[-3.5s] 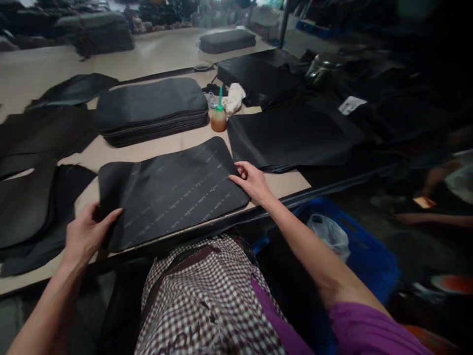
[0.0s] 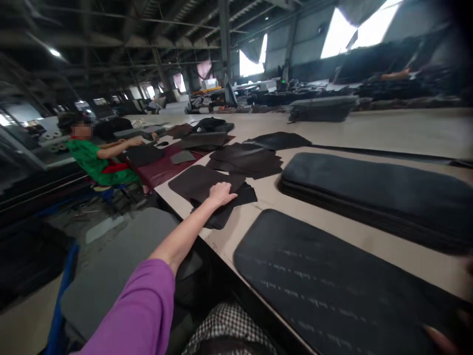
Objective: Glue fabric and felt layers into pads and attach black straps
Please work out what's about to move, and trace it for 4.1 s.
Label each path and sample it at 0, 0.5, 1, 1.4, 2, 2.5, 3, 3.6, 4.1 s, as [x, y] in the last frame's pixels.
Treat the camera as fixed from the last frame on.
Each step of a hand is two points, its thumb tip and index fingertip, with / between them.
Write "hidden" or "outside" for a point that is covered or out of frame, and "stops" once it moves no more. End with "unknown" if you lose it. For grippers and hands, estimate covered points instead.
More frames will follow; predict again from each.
plain black rounded sheet: [203, 183] [202, 182] [243, 158] [326, 248] [334, 294] [339, 297] [343, 294] [347, 299] [347, 299]
left hand: [238, 194]/[232, 188] [234, 187]/[230, 184] [248, 139]/[256, 139] [265, 200]/[267, 194] [260, 232]/[250, 233] [261, 232]/[253, 218] [259, 232]/[257, 223] [308, 289]/[321, 267] [320, 307]/[323, 275]

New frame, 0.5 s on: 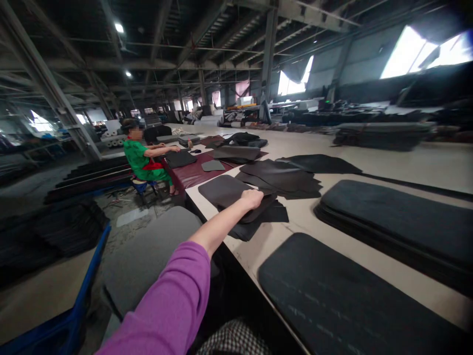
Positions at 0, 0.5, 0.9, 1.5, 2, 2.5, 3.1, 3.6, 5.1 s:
plain black rounded sheet: [231, 192] [283, 176] [374, 288] [383, 349] outside [396, 352] stops
glue bottle with green nozzle: outside outside outside outside outside outside outside outside [315, 264]
left hand: [265, 202]/[261, 199] [295, 159]/[303, 160] [303, 220]/[306, 215] [290, 254]/[277, 253] [291, 254]/[282, 239] [289, 254]/[287, 245] [346, 332]/[365, 313] outside/[367, 321] outside/[367, 334]

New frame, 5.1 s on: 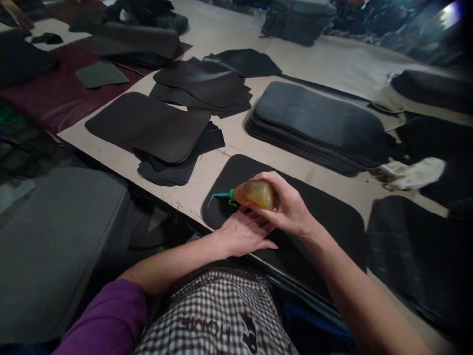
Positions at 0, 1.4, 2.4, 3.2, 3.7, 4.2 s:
glue bottle with green nozzle: [255, 194] outside [306, 265] [354, 301] outside outside
left hand: [277, 247]/[279, 220] [273, 241]/[283, 224] [236, 202]/[234, 199] [228, 205]/[225, 198] [232, 202]/[224, 192] [310, 249]/[316, 223]
right hand: [250, 207]/[253, 182] [446, 249]/outside [285, 254]/[298, 231] [311, 278]/[324, 249] outside outside

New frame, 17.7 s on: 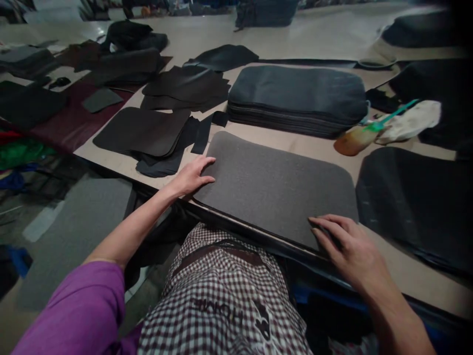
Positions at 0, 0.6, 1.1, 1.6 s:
grey felt sheet: [273, 189] [277, 190] [287, 190] [287, 190]
left hand: [214, 179]/[217, 161] [212, 180]/[216, 161] [228, 179]/[229, 160] [253, 201]/[255, 174]

